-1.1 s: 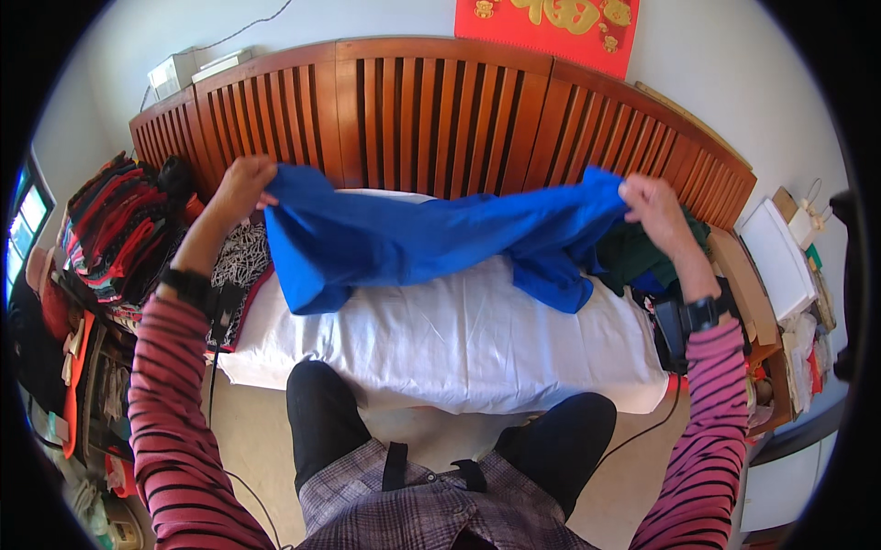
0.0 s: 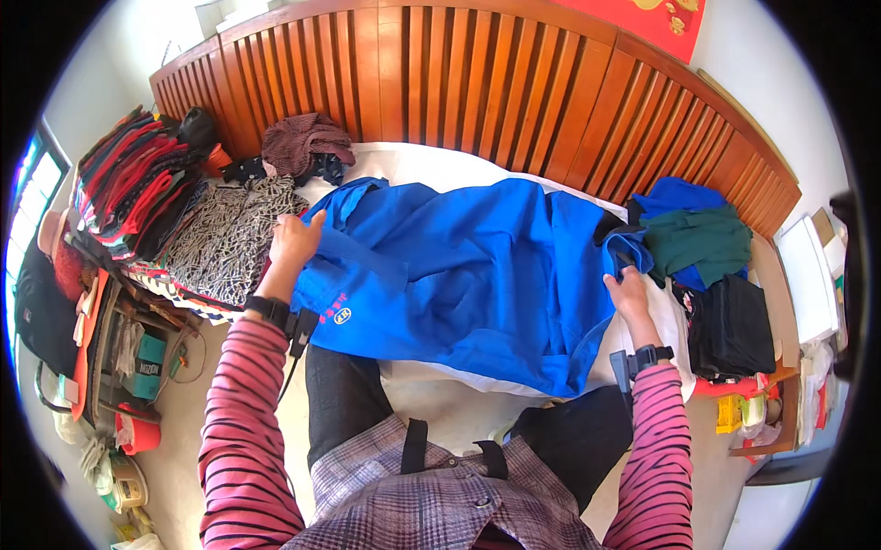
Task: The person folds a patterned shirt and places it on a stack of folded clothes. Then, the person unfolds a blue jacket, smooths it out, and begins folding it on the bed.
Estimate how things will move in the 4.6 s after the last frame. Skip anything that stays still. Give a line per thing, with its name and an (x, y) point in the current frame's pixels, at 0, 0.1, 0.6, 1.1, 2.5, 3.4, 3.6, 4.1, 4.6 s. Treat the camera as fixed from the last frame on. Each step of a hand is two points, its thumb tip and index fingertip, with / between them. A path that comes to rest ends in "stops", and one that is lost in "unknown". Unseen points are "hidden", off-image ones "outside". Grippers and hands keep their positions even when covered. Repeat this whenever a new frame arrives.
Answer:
left hand: (319, 220)/(285, 225) (316, 229)/(291, 229) (332, 247)/(328, 236) (377, 253)/(380, 251) (398, 297)/(395, 254) (389, 211)/(391, 191) (418, 196)/(419, 175) (418, 180)/(423, 176) (447, 159)/(447, 157)
right hand: (610, 278)/(621, 273) (614, 285)/(621, 275) (634, 295)/(625, 287) (640, 285)/(633, 280) (508, 313)/(514, 265) (504, 315)/(511, 276) (504, 310)/(510, 276) (527, 246)/(530, 229) (520, 233)/(525, 227)

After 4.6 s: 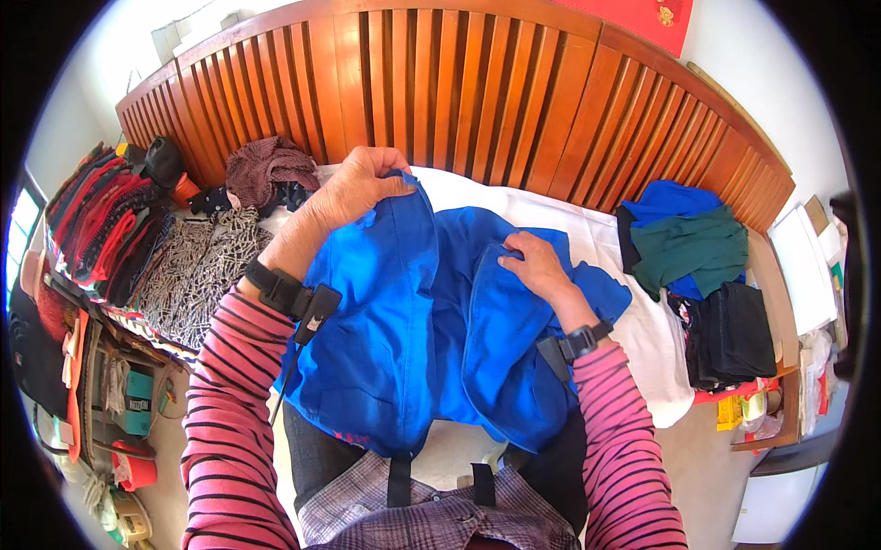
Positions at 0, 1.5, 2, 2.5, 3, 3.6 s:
left hand: (412, 186)/(412, 184) (455, 277)/(460, 283) (445, 274)/(451, 277) (435, 266)/(437, 253) (428, 274)/(422, 254) (421, 262)/(432, 266)
right hand: (500, 258)/(506, 249) (468, 290)/(474, 290) (473, 288)/(480, 290) (455, 304)/(457, 302) (465, 304)/(465, 296) (458, 313)/(452, 308)

